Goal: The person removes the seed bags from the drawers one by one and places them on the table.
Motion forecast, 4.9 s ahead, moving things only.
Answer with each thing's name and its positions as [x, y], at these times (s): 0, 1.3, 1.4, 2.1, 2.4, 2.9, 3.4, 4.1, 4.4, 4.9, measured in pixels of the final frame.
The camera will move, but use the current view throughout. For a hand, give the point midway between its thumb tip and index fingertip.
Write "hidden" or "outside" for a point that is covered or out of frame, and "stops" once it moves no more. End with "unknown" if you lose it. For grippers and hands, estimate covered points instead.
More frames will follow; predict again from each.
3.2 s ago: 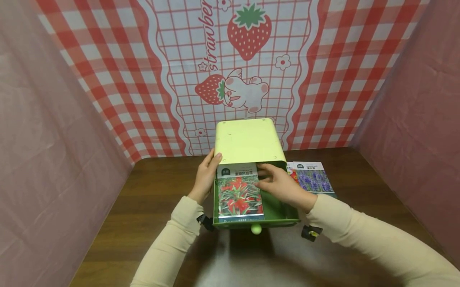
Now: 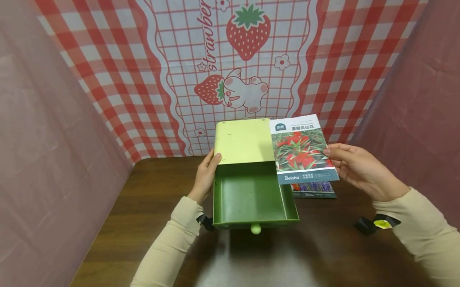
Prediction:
red flower seed packet: [302, 149] [345, 160] [344, 166] [341, 176] [341, 177] [340, 179] [340, 179] [343, 181] stops
right hand: [326, 151] [365, 162] [365, 166] [359, 177] [363, 179] [362, 184] [357, 173] [321, 150] [303, 160] [273, 204]

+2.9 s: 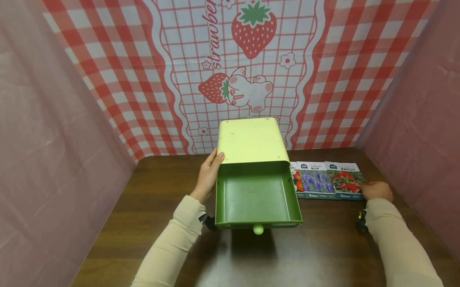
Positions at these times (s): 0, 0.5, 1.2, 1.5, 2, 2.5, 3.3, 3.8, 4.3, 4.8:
right hand: [367, 185] [362, 175] [326, 151] [307, 161] [276, 204] [267, 234] [258, 239] [258, 232] stops

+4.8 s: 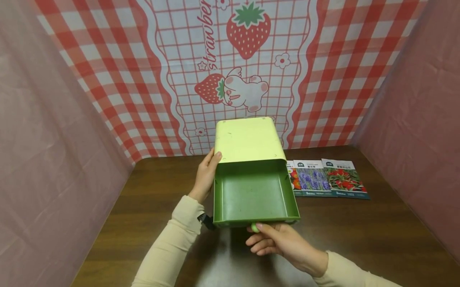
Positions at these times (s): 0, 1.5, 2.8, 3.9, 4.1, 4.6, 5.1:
green drawer with knob: [254, 194] [251, 171] stops
green drawer with knob: hidden [240, 185] [240, 185] [248, 183] [249, 183] [250, 187] [252, 192]
right hand: [255, 227] [250, 175] [256, 182] [249, 185] [250, 186] [251, 191] [252, 201]

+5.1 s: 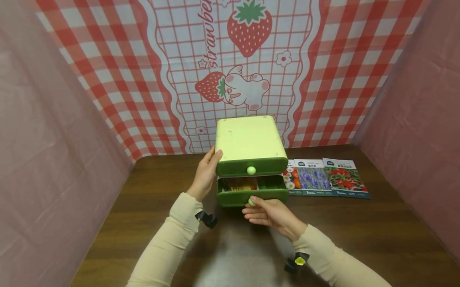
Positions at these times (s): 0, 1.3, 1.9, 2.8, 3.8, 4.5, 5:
green drawer with knob: [252, 191] [256, 207] stops
pink illustrated seed packet: [239, 185] [239, 185] [239, 185] [239, 185] [239, 185] [243, 206] [242, 207]
right hand: [252, 200] [258, 233] [257, 241] [259, 257] [262, 194] [255, 199] [253, 202]

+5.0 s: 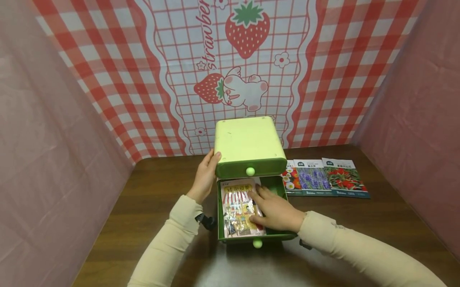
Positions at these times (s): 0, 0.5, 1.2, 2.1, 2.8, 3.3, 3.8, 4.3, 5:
pink illustrated seed packet: [242, 208] [241, 209] [239, 209] [240, 208] [246, 205] [262, 215] [297, 198] [316, 185] [303, 206]
right hand: [253, 203] [252, 201] [256, 192] [257, 201] [265, 197] [278, 205] [317, 190] [332, 179] [316, 200]

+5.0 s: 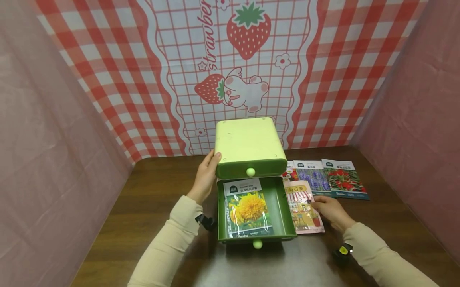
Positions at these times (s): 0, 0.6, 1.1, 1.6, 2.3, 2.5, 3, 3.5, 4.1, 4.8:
right hand: [315, 201] [313, 208] [314, 209] [315, 199] [283, 183] [269, 188] [258, 196] [256, 200] [254, 201] [261, 192]

